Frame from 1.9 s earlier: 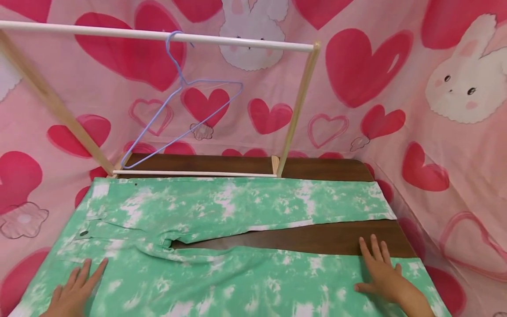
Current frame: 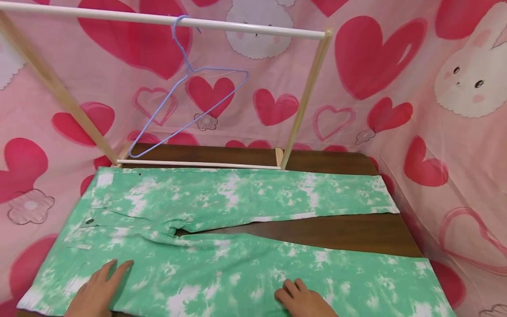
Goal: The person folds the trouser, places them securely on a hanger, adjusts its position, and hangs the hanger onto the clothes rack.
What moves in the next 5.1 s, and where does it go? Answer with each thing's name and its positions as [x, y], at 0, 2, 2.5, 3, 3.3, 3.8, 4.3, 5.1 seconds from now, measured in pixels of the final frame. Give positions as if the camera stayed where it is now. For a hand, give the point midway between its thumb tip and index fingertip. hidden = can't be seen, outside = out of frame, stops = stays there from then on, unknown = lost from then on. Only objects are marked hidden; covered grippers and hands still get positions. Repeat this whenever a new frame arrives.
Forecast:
green and white tie-dye trousers: [222, 245] [224, 237] [223, 220] [223, 211] [224, 209] [226, 205] stops
right hand: outside [407, 257] [415, 244] [418, 229] [411, 226] [411, 212] [402, 204] [403, 190]

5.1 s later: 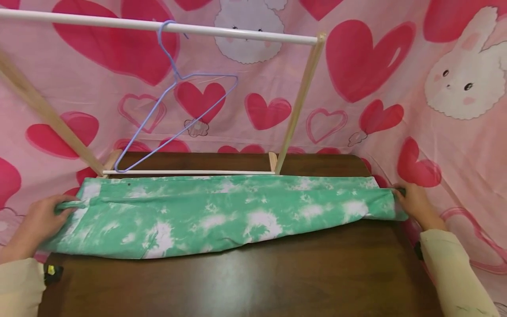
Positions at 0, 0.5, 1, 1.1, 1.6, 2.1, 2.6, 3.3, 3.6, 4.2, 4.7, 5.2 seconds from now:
left hand: [70, 209] [78, 211] [73, 210] [73, 211] [87, 207] [111, 207] [102, 192] [114, 198] stops
right hand: [396, 191] [391, 192] [400, 196] [400, 196] [376, 190] [354, 198] [362, 191] [365, 190] [375, 192] [386, 171] [387, 193] [390, 197]

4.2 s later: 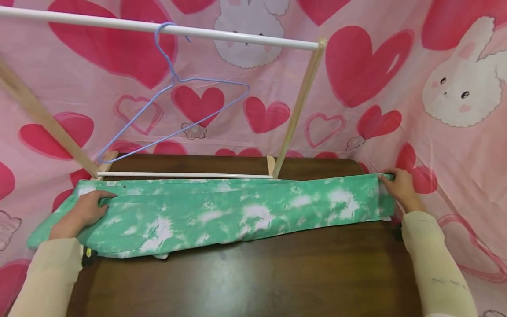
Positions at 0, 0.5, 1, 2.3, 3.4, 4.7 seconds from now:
left hand: [106, 202] [106, 203] [106, 204] [101, 204] [80, 178] [66, 185]
right hand: [384, 176] [384, 198] [387, 202] [288, 191] [291, 180] [303, 182]

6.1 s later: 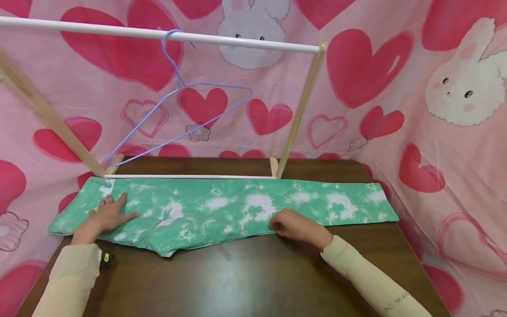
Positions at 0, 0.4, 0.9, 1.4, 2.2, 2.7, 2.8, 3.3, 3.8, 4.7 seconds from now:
left hand: [126, 205] [126, 206] [127, 205] [128, 206] [127, 206] [138, 208] [149, 210] [207, 243] [219, 241] [206, 232]
right hand: [272, 234] [273, 236] [278, 235] [280, 226] [319, 204] stops

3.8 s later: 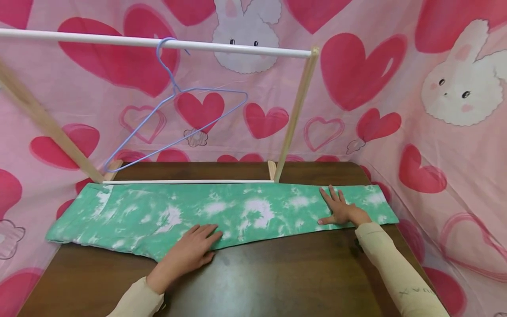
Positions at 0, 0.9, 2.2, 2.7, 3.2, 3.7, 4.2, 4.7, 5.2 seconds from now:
left hand: [216, 246] [204, 237] [164, 253] [171, 255] [166, 244] [168, 245] [181, 232] [184, 220] [184, 219]

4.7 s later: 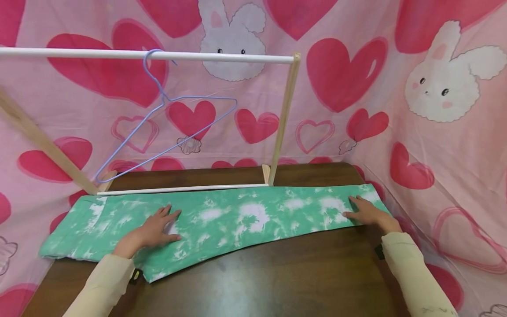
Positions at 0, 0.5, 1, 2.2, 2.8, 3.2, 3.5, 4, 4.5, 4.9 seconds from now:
green and white tie-dye trousers: [209, 223] [209, 222] [210, 222] [211, 222] [208, 222] [203, 223] [201, 224] [195, 225] [190, 226] [187, 226]
left hand: [179, 228] [179, 226] [178, 227] [179, 225] [179, 226] [179, 227] [179, 228] [189, 222] [231, 202] [233, 193]
right hand: [349, 208] [376, 199] [377, 195] [377, 194] [344, 190] [321, 198] [308, 199] [282, 198] [251, 203] [235, 207]

